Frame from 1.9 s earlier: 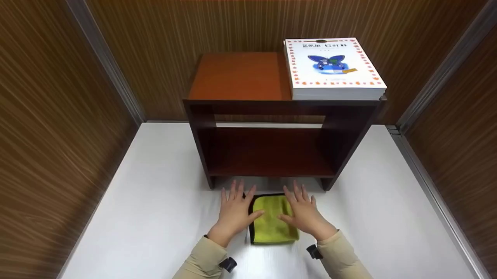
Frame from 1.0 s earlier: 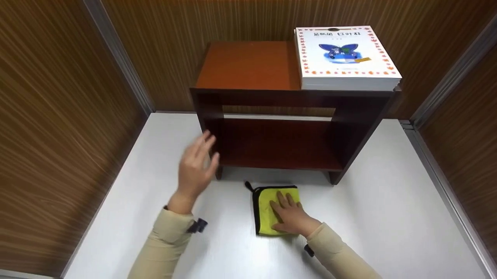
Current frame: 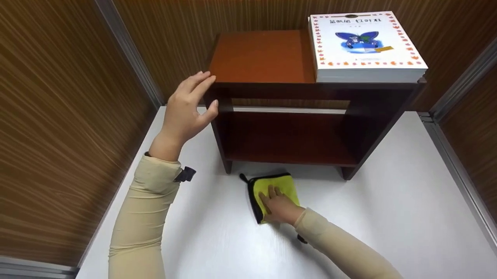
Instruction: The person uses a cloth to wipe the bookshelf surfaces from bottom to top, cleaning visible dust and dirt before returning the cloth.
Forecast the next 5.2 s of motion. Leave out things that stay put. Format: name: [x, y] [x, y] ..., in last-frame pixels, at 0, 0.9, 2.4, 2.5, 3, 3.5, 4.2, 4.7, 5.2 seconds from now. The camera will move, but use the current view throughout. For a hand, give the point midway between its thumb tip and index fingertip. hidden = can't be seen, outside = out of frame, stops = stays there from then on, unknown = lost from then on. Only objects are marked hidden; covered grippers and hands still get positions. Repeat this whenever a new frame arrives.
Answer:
yellow-green cloth with black trim: [273, 198] [237, 180] [243, 180] [243, 180] [239, 174] [234, 176] [232, 176] [240, 177] [235, 173]
right hand: [266, 203] [233, 164] [238, 183] [237, 187] [234, 179] [232, 175] [233, 176] [236, 181] [235, 168]

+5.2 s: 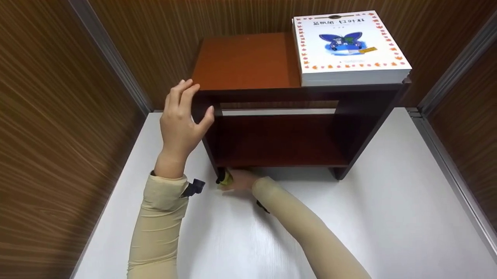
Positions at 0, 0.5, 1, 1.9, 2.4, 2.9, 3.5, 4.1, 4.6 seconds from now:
right hand: [226, 174] [228, 187] [227, 185] [229, 186] [225, 176] [226, 188] [223, 182] [226, 175] [225, 185]

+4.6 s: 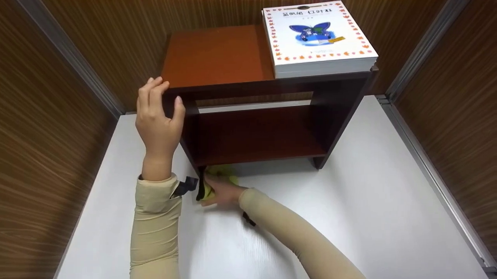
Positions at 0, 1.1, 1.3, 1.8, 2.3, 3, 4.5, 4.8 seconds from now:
right hand: [207, 184] [205, 182] [204, 182] [207, 173] [205, 181] [205, 175] [205, 177] [208, 183]

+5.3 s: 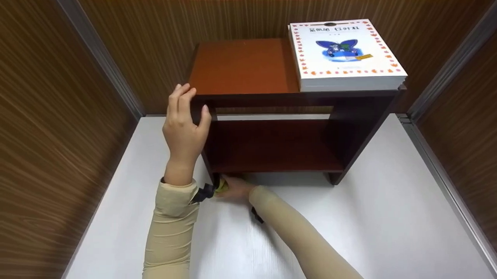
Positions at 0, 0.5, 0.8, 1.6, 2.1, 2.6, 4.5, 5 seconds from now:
yellow-green cloth with black trim: [222, 185] [224, 190] [232, 193] [267, 196] [273, 201] [273, 201] [304, 191] [325, 190]
left hand: [204, 97] [204, 97] [203, 97] [202, 97] [203, 96] [202, 97] [317, 184] [343, 182]
right hand: [221, 182] [223, 191] [226, 200] [269, 194] [365, 100] [394, 79] [401, 68] [402, 67]

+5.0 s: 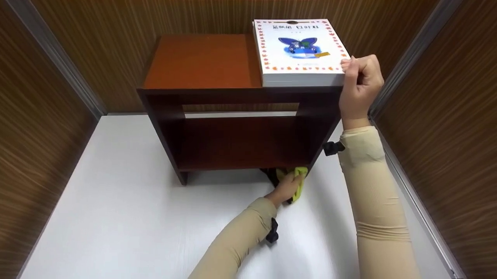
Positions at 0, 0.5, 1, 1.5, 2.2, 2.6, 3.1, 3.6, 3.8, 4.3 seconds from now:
yellow-green cloth with black trim: [290, 183] [292, 181] [291, 178] [290, 180] [293, 176] [292, 176] [290, 177] [290, 177] [290, 177] [294, 173]

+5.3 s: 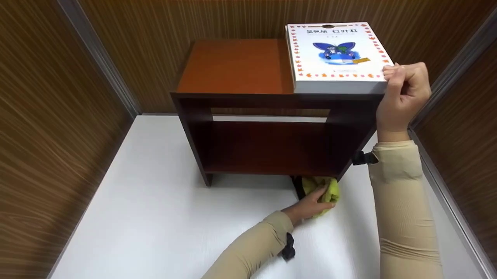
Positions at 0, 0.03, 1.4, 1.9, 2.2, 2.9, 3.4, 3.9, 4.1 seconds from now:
yellow-green cloth with black trim: [320, 192] [320, 192] [305, 197] [240, 142] [235, 165] [228, 149] [230, 134] [231, 130] [231, 130]
left hand: [337, 189] [337, 189] [305, 189] [248, 155] [252, 174] [245, 148] [248, 132] [246, 127] [246, 127]

